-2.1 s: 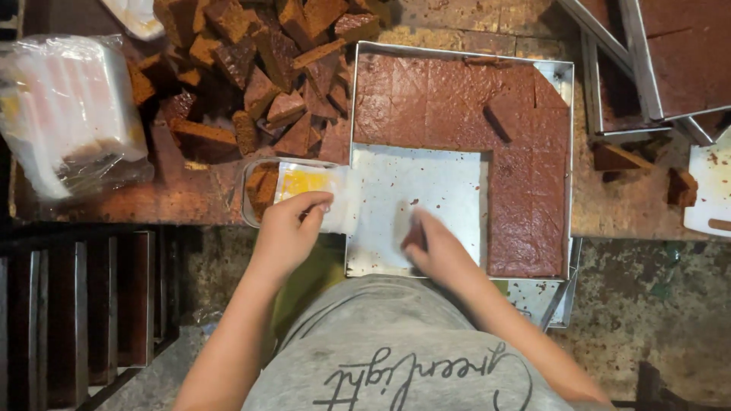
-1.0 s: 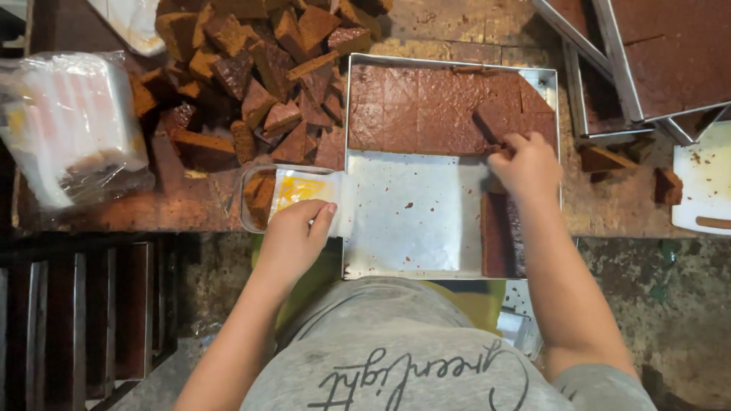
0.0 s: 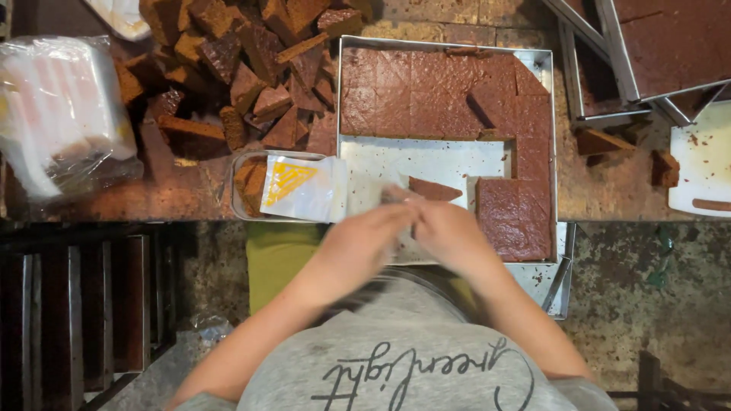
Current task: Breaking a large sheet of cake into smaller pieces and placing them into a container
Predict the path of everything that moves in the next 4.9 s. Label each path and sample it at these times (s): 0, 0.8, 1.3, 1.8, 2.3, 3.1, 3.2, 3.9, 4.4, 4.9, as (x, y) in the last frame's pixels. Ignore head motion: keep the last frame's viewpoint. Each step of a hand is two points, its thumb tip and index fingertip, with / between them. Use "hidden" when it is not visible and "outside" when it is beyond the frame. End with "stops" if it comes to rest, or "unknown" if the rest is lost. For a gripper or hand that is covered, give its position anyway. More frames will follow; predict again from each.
triangular cake piece: (433, 191) (385, 197) (403, 207) hidden hidden hidden hidden hidden hidden hidden
triangular cake piece: (495, 194) (495, 194) (495, 194) (471, 203) (397, 203) hidden hidden hidden hidden hidden
triangular cake piece: hidden hidden hidden (478, 180) (440, 194) (416, 222) (396, 208) hidden hidden hidden
triangular cake piece: hidden hidden hidden hidden (496, 236) (496, 236) (496, 236) (496, 236) (424, 220) (363, 197)
triangular cake piece: hidden hidden hidden hidden (508, 247) (508, 247) (508, 247) (508, 247) (444, 211) (444, 220)
left hand: (387, 237)/(414, 218) (360, 213)/(372, 172) (397, 243)/(424, 223) (332, 204)/(333, 199) (375, 215)/(387, 176) (325, 212)/(331, 201) (337, 213)/(356, 193) (317, 213)/(321, 199) (320, 198)/(317, 192) (336, 212)/(352, 173)
right hand: (410, 220)/(399, 205) (408, 217)/(393, 198) (418, 209)/(404, 205) (458, 215)/(473, 198) (423, 232)/(407, 205) (412, 237)/(414, 191) (407, 220)/(399, 190) (539, 171)/(555, 130) (438, 226)/(448, 214) (384, 219)/(356, 197)

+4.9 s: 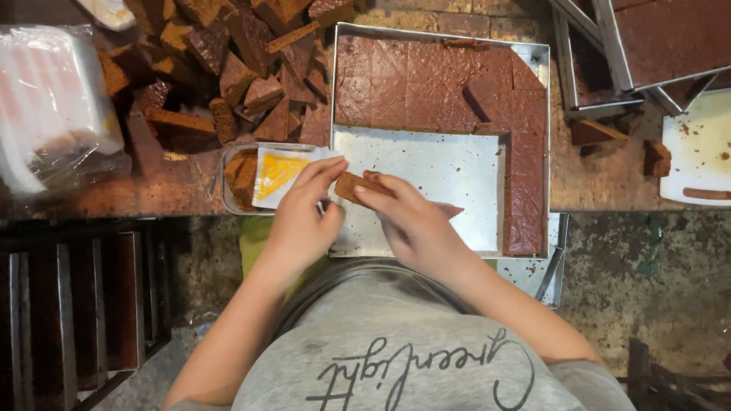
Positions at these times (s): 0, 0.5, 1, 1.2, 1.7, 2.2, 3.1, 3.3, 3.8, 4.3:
triangular cake piece: (448, 211) (448, 211) (428, 218) (395, 195) (496, 97) hidden hidden hidden hidden hidden
triangular cake piece: hidden hidden hidden hidden hidden (521, 147) (429, 168) (388, 196) hidden hidden
triangular cake piece: hidden hidden hidden hidden hidden hidden (405, 188) (405, 188) (405, 188) (364, 189)
left hand: (331, 205)/(347, 165) (330, 196)/(310, 171) (314, 189)/(317, 186) (326, 196)/(343, 175) (315, 195)/(295, 172) (312, 186)/(304, 181) (339, 200)/(345, 190) (357, 210)/(372, 172) (316, 203)/(319, 195) (341, 205)/(354, 166)
right hand: (380, 212)/(352, 189) (506, 158)/(533, 105) (428, 226)/(423, 194) (418, 210)/(410, 186) (534, 192)/(544, 139) (493, 158)/(543, 136) (428, 178)/(450, 153) (412, 214)/(401, 200) (488, 155)/(491, 110) (381, 209)/(367, 182)

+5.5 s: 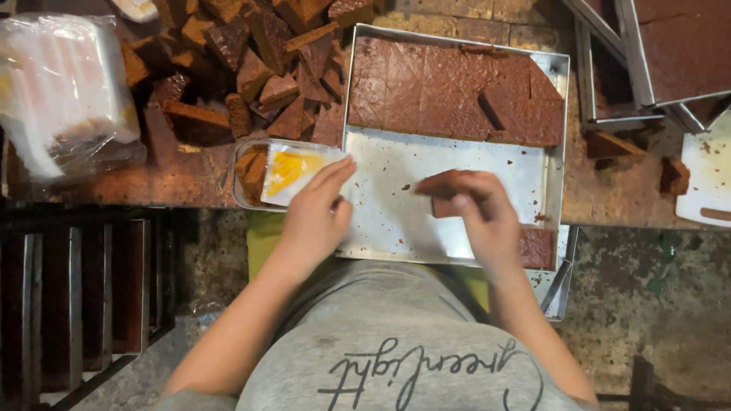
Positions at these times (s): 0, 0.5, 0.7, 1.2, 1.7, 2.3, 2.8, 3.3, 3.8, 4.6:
triangular cake piece: (441, 185) (395, 225) (385, 228) (389, 208) (490, 188) hidden hidden hidden hidden hidden
triangular cake piece: (445, 207) (428, 199) (454, 211) (454, 211) (454, 211) (425, 224) (446, 191) hidden hidden hidden
triangular cake piece: (532, 242) (532, 242) (532, 242) (532, 242) (532, 242) (532, 242) (532, 242) (520, 237) (396, 193) hidden
triangular cake piece: (543, 256) (543, 256) (543, 256) (543, 256) (543, 256) (543, 256) (543, 256) (534, 245) (493, 231) (419, 208)
clear bag with yellow print: (303, 174) (324, 174) (244, 148) hidden hidden hidden hidden hidden hidden hidden
left hand: (340, 201)/(354, 169) (353, 210)/(372, 172) (284, 185)/(288, 147) (357, 228)/(377, 187) (353, 193)/(347, 170) (334, 211)/(353, 194) (357, 209)/(370, 196) (317, 190)/(321, 184) (362, 208)/(377, 172) (322, 192)/(325, 185)
right hand: (446, 196)/(449, 182) (411, 206)/(414, 192) (380, 206)/(404, 218) (413, 225)/(404, 202) (499, 193)/(495, 161) (422, 233)/(424, 206) (468, 195)/(455, 181) (521, 243)/(531, 233) (425, 218)/(411, 195) (420, 224)/(423, 171)

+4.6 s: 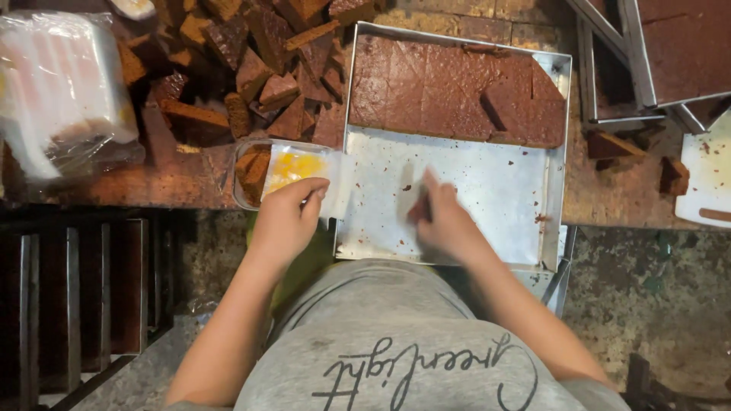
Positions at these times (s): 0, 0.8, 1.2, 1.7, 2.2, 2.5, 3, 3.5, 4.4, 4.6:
triangular cake piece: (420, 209) (451, 98) hidden hidden hidden hidden hidden hidden hidden hidden
triangular cake piece: (499, 108) (495, 107) (493, 106) (363, 188) hidden hidden hidden hidden hidden hidden
triangular cake piece: hidden hidden (368, 111) (368, 111) (368, 109) (376, 84) (397, 94) hidden hidden hidden
triangular cake piece: hidden hidden hidden hidden hidden hidden (371, 88) (376, 65) hidden hidden
clear bag with yellow print: (304, 177) (458, 111) hidden hidden hidden hidden hidden hidden hidden hidden
left hand: (323, 193)/(326, 186) (359, 204)/(353, 178) (330, 205)/(333, 200) (350, 192)/(362, 153) (329, 211)/(328, 211) (326, 200)/(332, 189) (367, 177)/(370, 149) (323, 196)/(328, 189) (335, 188)/(330, 193) (319, 185)/(330, 168)
right hand: (422, 225)/(425, 172) (458, 157)/(450, 141) (485, 99)/(508, 84) (373, 199)/(358, 174) (370, 131)/(369, 60) (382, 108)/(385, 88) (410, 109)/(400, 92) (373, 89)/(384, 43) (397, 125)/(400, 107) (395, 134)/(403, 92)

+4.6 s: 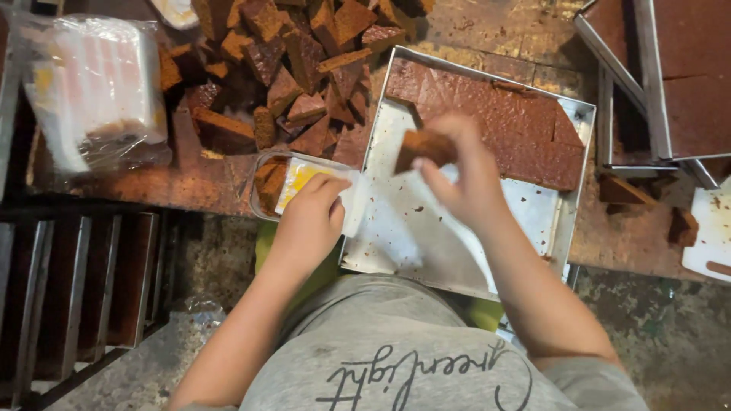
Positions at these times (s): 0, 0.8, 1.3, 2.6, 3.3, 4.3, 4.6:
triangular cake piece: (423, 150) (360, 153) hidden hidden hidden hidden hidden
square cake piece: (404, 81) (404, 81) (404, 84) (373, 239) stops
triangular cake piece: hidden hidden hidden (442, 158) (430, 228) stops
triangular cake piece: hidden hidden hidden hidden (452, 178) (421, 192) hidden
clear bag with yellow print: (320, 188) (364, 154) hidden hidden hidden hidden hidden
clear bag with yellow print: hidden (317, 194) (317, 194) (317, 194) (317, 194) (419, 208) hidden
left hand: (339, 202)/(351, 187) (380, 223)/(414, 190) (356, 230)/(345, 230) (358, 235)/(354, 242) (373, 243)/(377, 244) (422, 268)/(447, 254) (346, 226)/(347, 221)
right hand: (420, 162)/(432, 124) (391, 163)/(395, 106) (413, 85)/(426, 75) (435, 170)/(448, 147) (453, 191)/(454, 172) (428, 213)/(438, 177) (439, 146)/(442, 127)

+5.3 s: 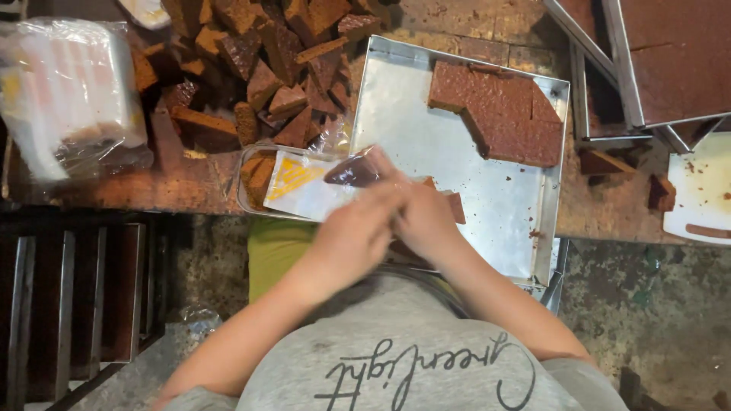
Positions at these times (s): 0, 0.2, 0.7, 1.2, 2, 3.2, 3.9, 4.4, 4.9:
triangular cake piece: (414, 250) (414, 250) (414, 250) (414, 250) (414, 250) hidden (411, 236) (394, 212) hidden
triangular cake piece: (419, 202) (419, 202) (406, 175) (371, 175) hidden hidden hidden hidden hidden
triangular cake piece: (353, 172) (446, 140) hidden hidden hidden hidden hidden hidden hidden
clear bag with yellow print: (348, 163) (446, 139) hidden hidden hidden hidden hidden hidden hidden
clear bag with yellow print: (304, 186) (304, 186) (310, 183) (374, 178) hidden hidden hidden hidden hidden
left hand: (382, 222)/(411, 190) (360, 208)/(366, 191) (332, 200)/(335, 193) (392, 230)/(423, 206) (348, 216)/(362, 175) (382, 206)/(399, 168) (323, 199)/(331, 190) (374, 213)/(397, 182) (329, 203)/(330, 201)
right hand: (374, 200)/(366, 185) (465, 154)/(448, 140) (408, 180)/(404, 153) (406, 202)/(398, 194) (405, 215)/(416, 198) (396, 226)/(382, 202) (408, 250)/(413, 233) (391, 219)/(389, 201) (395, 212)/(374, 223)

